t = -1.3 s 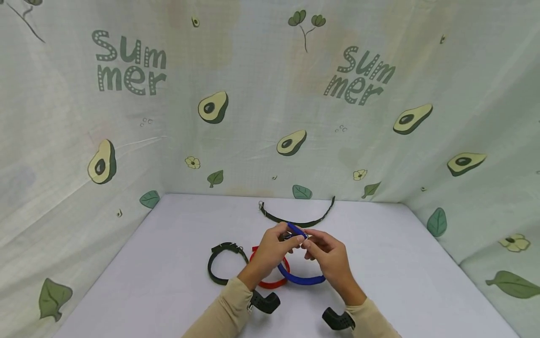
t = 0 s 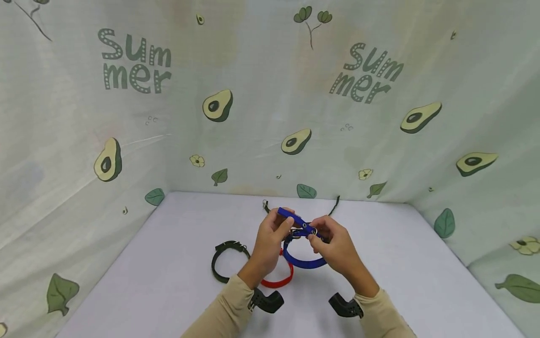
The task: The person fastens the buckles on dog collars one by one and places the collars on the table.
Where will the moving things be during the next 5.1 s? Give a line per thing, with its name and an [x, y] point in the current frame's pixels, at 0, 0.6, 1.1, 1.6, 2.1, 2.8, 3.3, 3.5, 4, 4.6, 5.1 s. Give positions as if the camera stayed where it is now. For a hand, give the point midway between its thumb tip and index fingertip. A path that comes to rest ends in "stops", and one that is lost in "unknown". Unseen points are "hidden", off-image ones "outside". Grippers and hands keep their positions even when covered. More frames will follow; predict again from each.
left hand: [295, 218] [310, 230] [309, 229] [312, 231] [310, 231] [310, 232] [311, 234] [311, 234] [311, 232] [307, 230] [306, 230]
right hand: [311, 235] [320, 227] [315, 226] [327, 215] [327, 218] [324, 225] [324, 229] [324, 231] [320, 231] [316, 229] [311, 233]

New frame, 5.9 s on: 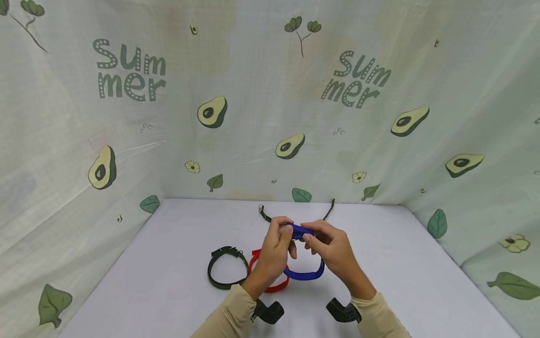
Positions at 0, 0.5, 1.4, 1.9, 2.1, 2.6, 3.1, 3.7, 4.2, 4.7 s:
left hand: [295, 228] [296, 226] [307, 235] [310, 234] [309, 234] [312, 238] [312, 237] [312, 237] [309, 235] [300, 228]
right hand: [305, 236] [308, 233] [312, 227] [313, 225] [313, 225] [319, 220] [319, 222] [314, 225] [313, 228] [311, 229]

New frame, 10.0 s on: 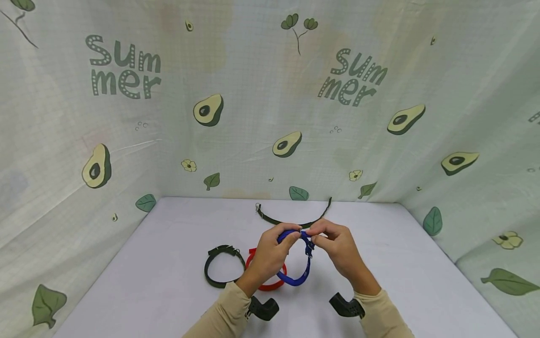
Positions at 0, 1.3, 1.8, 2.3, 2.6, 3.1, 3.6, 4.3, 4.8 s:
blue dog collar: [294, 256] [291, 255] [293, 261] [292, 264] [298, 268] [305, 270] [307, 264] [310, 261] [312, 264]
left hand: [303, 235] [293, 228] [295, 236] [286, 239] [292, 241] [296, 252] [293, 251] [293, 254] [295, 260]
right hand: [312, 239] [301, 238] [300, 242] [299, 247] [304, 247] [309, 249] [318, 256] [322, 262] [325, 265]

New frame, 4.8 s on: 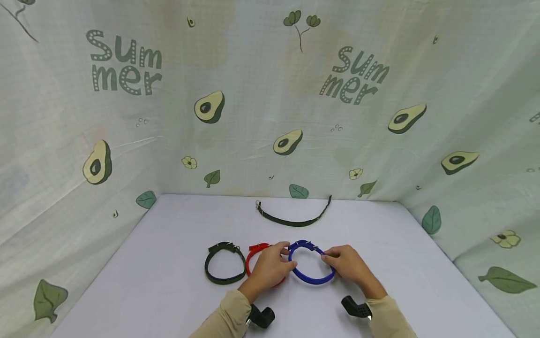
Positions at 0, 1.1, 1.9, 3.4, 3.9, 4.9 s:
left hand: [296, 258] [295, 268] [285, 246] [276, 227] [277, 219] [274, 223]
right hand: [325, 262] [325, 268] [328, 254] [322, 224] [322, 221] [323, 228]

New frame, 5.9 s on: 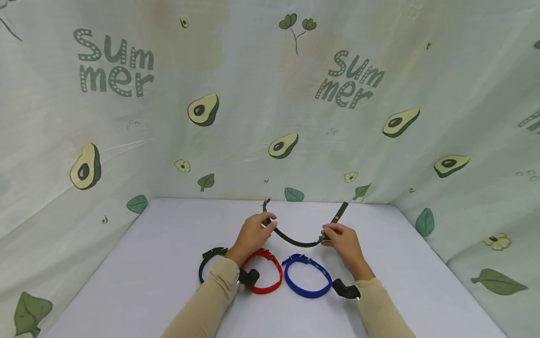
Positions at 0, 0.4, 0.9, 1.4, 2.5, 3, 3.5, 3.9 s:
dark green dog collar: [302, 244] [305, 259] [314, 271] [308, 278] [303, 283] stops
left hand: [277, 223] [282, 225] [285, 236] [283, 232] [275, 227] [285, 226] [289, 228] [293, 231]
right hand: [327, 231] [333, 228] [325, 237] [315, 244] [303, 240] [303, 243] stops

